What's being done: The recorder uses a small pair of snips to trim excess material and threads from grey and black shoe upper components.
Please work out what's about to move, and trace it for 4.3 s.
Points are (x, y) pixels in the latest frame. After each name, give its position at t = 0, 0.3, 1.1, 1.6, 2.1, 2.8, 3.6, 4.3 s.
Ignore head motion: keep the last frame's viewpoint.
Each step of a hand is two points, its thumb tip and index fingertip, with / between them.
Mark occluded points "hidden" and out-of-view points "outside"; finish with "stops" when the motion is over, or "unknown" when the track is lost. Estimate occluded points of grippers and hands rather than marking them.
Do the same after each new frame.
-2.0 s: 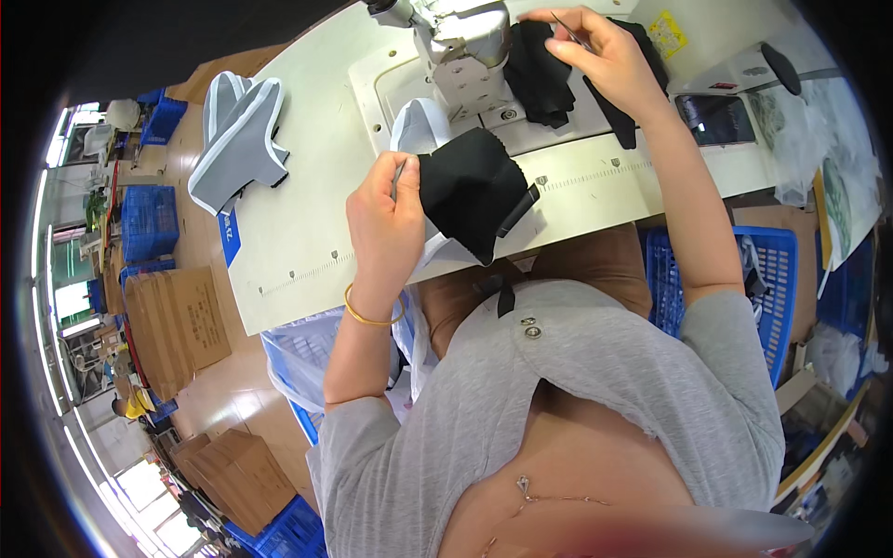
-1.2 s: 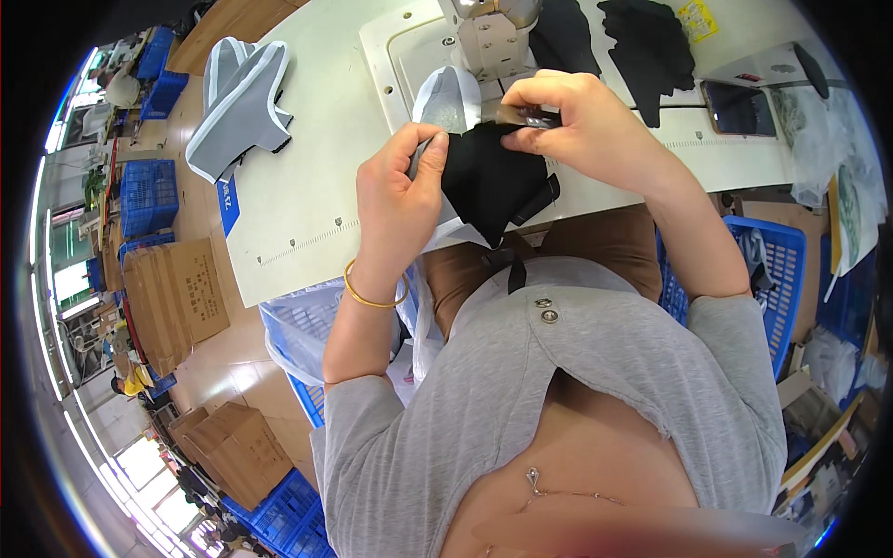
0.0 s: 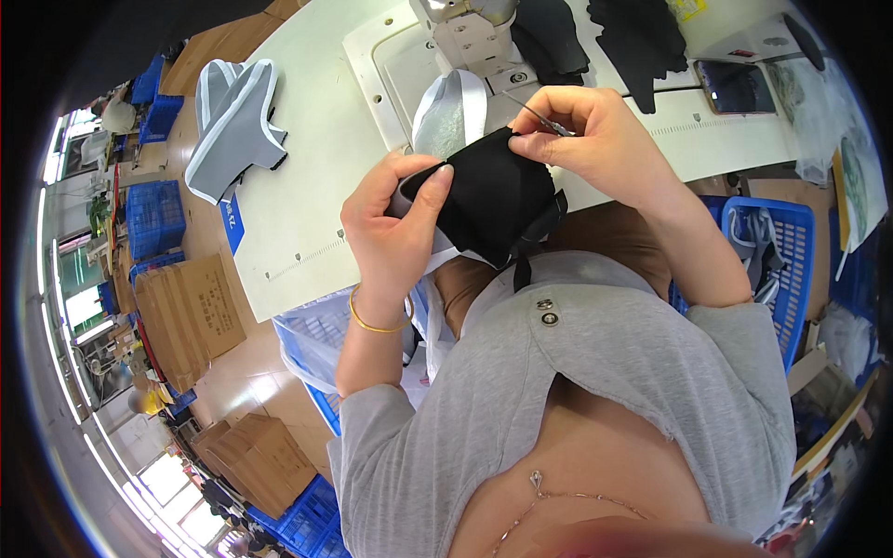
small metal thread snips: (547, 121) (546, 113) (517, 66) (531, 18) (524, 17) (510, 25) (513, 27) (498, 23)
grey shoe upper with black lining and white trim: (477, 181) (472, 180) (368, 115) (371, 67) (365, 59) (349, 18) (359, 2) outside
left hand: (445, 173)/(436, 168) (442, 174)/(434, 171) (397, 38)/(394, 27) outside outside (424, 69)/(443, 36) (410, 56)/(435, 20) (389, 38)/outside
right hand: (517, 147)/(521, 138) (514, 140)/(520, 137) (472, 84)/(472, 85) (475, 32)/(474, 41) (467, 35)/(467, 39) (474, 57)/(447, 47) (485, 69)/(438, 29) (472, 66)/(420, 13)

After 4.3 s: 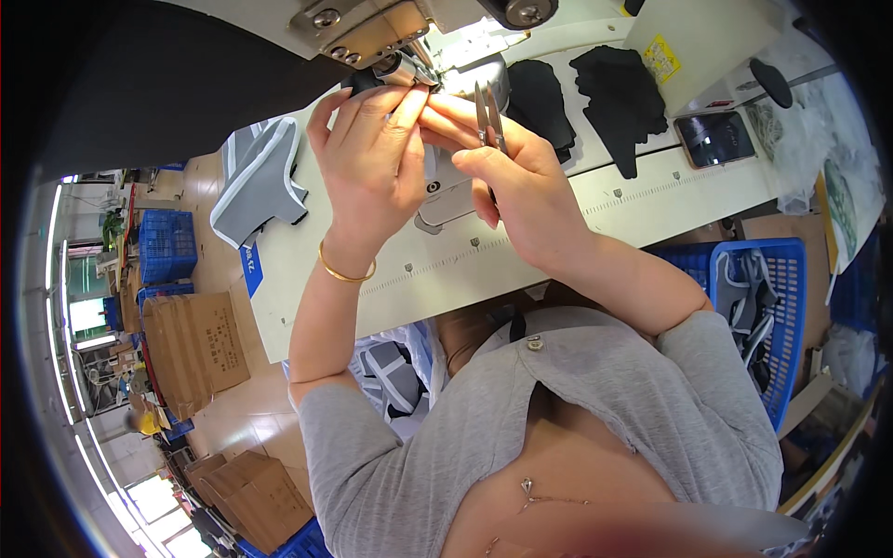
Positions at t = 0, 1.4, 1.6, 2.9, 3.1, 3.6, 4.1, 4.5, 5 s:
small metal thread snips: (490, 120) (470, 199) (501, 203) (529, 199) (534, 208) (546, 232) (516, 234) (527, 227) (525, 154)
grey shoe upper with black lining and white trim: (366, 84) (487, 269) (481, 277) (480, 256) (502, 250) (512, 258) (496, 268) (489, 264) (452, 236)
left hand: (402, 126)/(417, 92) (456, 264)/(449, 271) (451, 221)/(448, 190) (441, 235)/(447, 216) (433, 228)/(451, 214) (465, 252)/(460, 255) (457, 246)/(455, 233) (451, 228)/(447, 224) (415, 122)/(420, 112)
right hand: (468, 160)/(428, 109) (451, 230)/(454, 227) (480, 240)/(469, 222) (487, 226)/(486, 216) (518, 246)/(500, 239) (512, 243)/(488, 210) (513, 241)/(495, 228) (512, 238)/(497, 222) (483, 165)/(489, 166)

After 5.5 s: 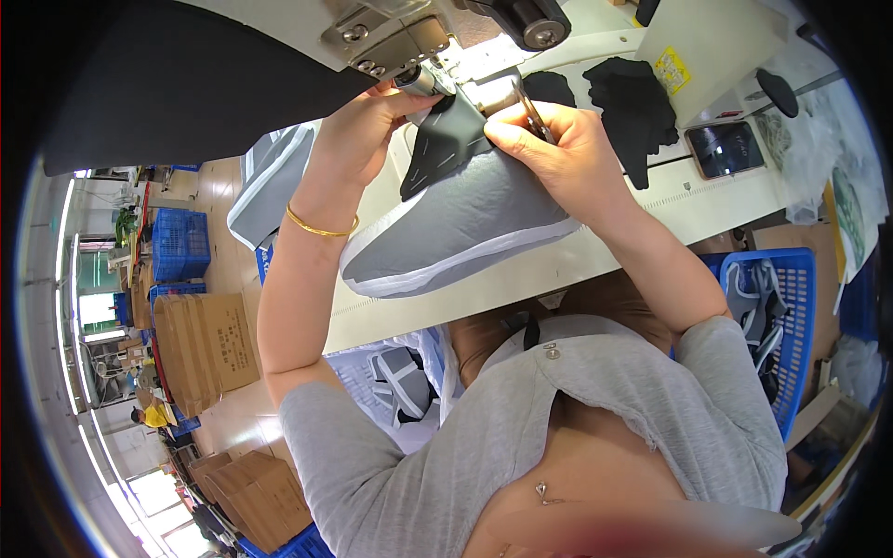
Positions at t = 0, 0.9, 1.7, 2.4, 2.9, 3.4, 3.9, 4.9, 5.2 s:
small metal thread snips: (534, 117) (543, 138) (529, 108) (535, 143) (504, 256) (534, 233) (553, 219) (537, 237) (545, 233)
grey shoe upper with black lining and white trim: (460, 209) (484, 203) (476, 179) (444, 172) (423, 268) (474, 264) (486, 290) (488, 296) (491, 288)
left hand: (429, 90)/(427, 76) (471, 192)/(476, 145) (443, 147)/(445, 110) (417, 175)/(417, 153) (379, 238)/(387, 224) (448, 234)/(413, 185) (499, 254)/(504, 244) (508, 260)/(504, 250) (503, 261)/(492, 248)
right hand: (494, 129)/(496, 141) (502, 147)/(498, 154) (492, 121)/(505, 134) (496, 159)/(507, 150) (483, 284)/(465, 242) (530, 262)/(525, 237) (536, 249)/(522, 235) (525, 253)/(534, 238) (539, 248)/(545, 237)

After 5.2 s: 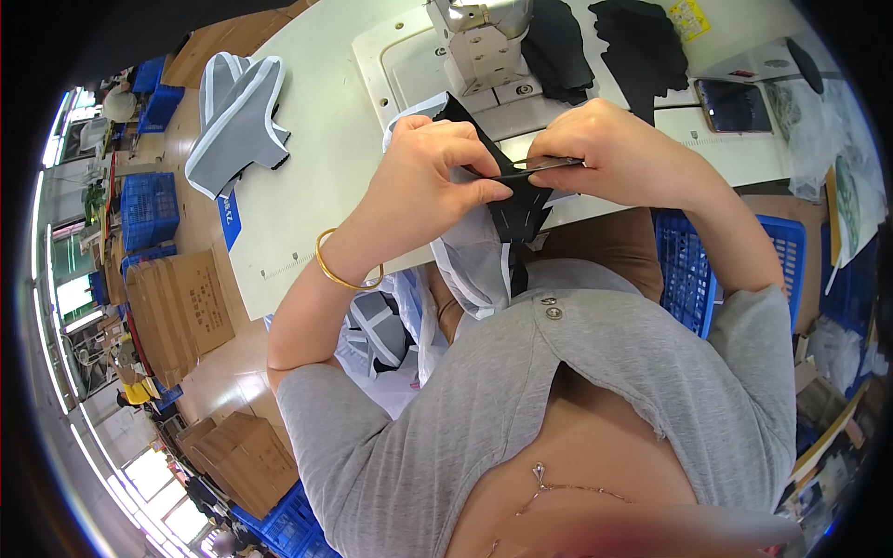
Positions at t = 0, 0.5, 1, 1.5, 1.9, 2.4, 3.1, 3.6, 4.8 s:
small metal thread snips: (547, 163) (551, 166) (544, 131) (536, 49) (548, 23) (533, 27) (537, 29) (540, 26) (505, 53)
grey shoe upper with black lining and white trim: (481, 223) (473, 222) (434, 208) (360, 113) (368, 90) (352, 60) (311, 41) (317, 32) (328, 9)
left hand: (496, 193)/(483, 177) (485, 197)/(476, 182) (441, 152)/(441, 138) (417, 25)/(423, 18) (388, 12)/(402, 4) outside (462, 81)/(457, 35) (460, 62)/(452, 25) (433, 30)/(451, 12)
right hand: (539, 179)/(545, 168) (541, 182)/(550, 166) (510, 151)/(518, 136) (474, 69)/(477, 76) (482, 33)/(485, 47) (469, 38)/(470, 50) (469, 41)/(466, 47) (479, 34)/(467, 36) (469, 66)/(440, 33)

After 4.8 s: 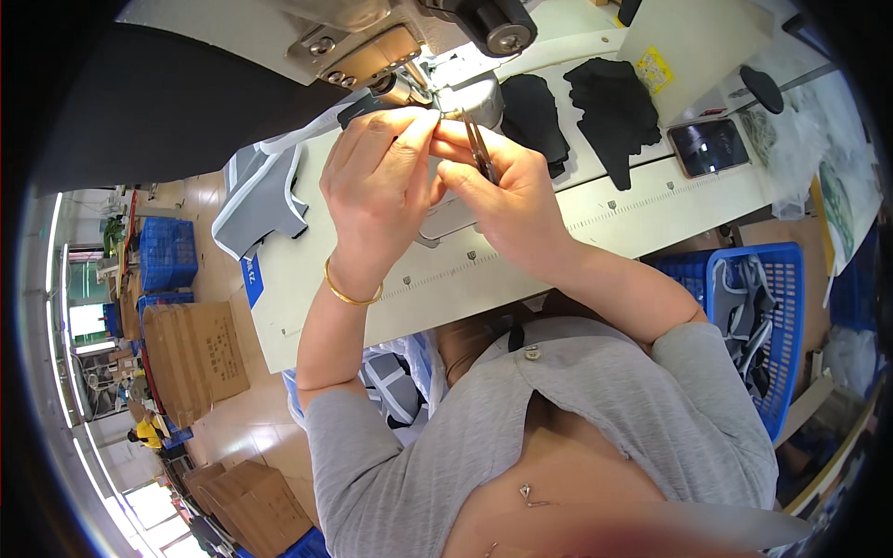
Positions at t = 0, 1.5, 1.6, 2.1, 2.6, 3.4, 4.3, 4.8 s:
small metal thread snips: (480, 151) (514, 214) (491, 223) (474, 245) (467, 252) (500, 209) (435, 214) (465, 230)
grey shoe upper with black lining and white trim: (335, 119) (349, 239) (384, 309) (454, 329) (466, 324) (477, 285) (469, 286) (444, 275)
left hand: (420, 135)/(432, 119) (279, 191)/(285, 178) (348, 232)/(360, 226) (427, 240)/(445, 256) (439, 235)/(456, 261) (426, 205)/(430, 232) (429, 231)/(429, 222) (401, 228)/(406, 219)
right hand: (450, 166)/(427, 136) (488, 232)/(490, 207) (472, 251)/(474, 215) (472, 266)/(475, 230) (477, 268)/(486, 236) (472, 220)/(474, 218) (445, 228)/(448, 203) (465, 247)/(469, 220)

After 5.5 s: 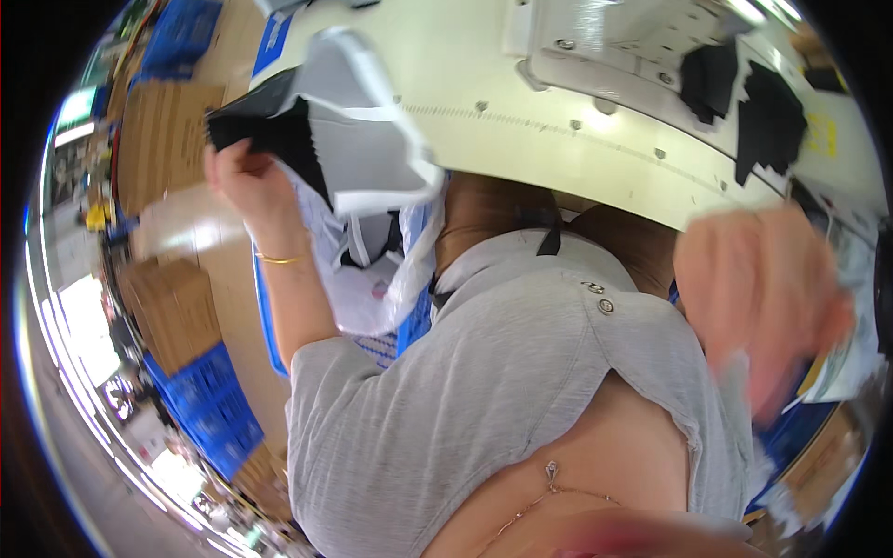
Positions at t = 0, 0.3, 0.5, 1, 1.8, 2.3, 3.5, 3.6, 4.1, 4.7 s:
small metal thread snips: (717, 238) (762, 364) (767, 401) (685, 408) (701, 171) (690, 118) (647, 161) (658, 160) (648, 149) (724, 165)
grey shoe upper with black lining and white trim: (335, 133) (281, 258) (354, 244) (354, 244) hidden hidden hidden hidden hidden hidden
grey shoe upper with black lining and white trim: hidden hidden hidden outside (524, 87) (562, 128) (583, 178) (581, 180) (589, 183) (593, 158)
left hand: (239, 145)/(234, 147) (283, 229)/(278, 232) (335, 200)/(319, 209) outside (461, 51)/(458, 61) (489, 105)/(489, 108) (568, 107)/(588, 87) (567, 107)/(594, 89) (533, 113)/(570, 121) (619, 75)/(595, 78)
right hand: (844, 343)/(782, 387) (764, 418)/(726, 463) (754, 461)/(724, 501) (763, 510)/(710, 474) (630, 83)/(654, 46) (655, 92)/(649, 83) (608, 140)/(611, 125) (615, 135)/(619, 122) (609, 141)/(605, 133) (727, 165)/(734, 154)

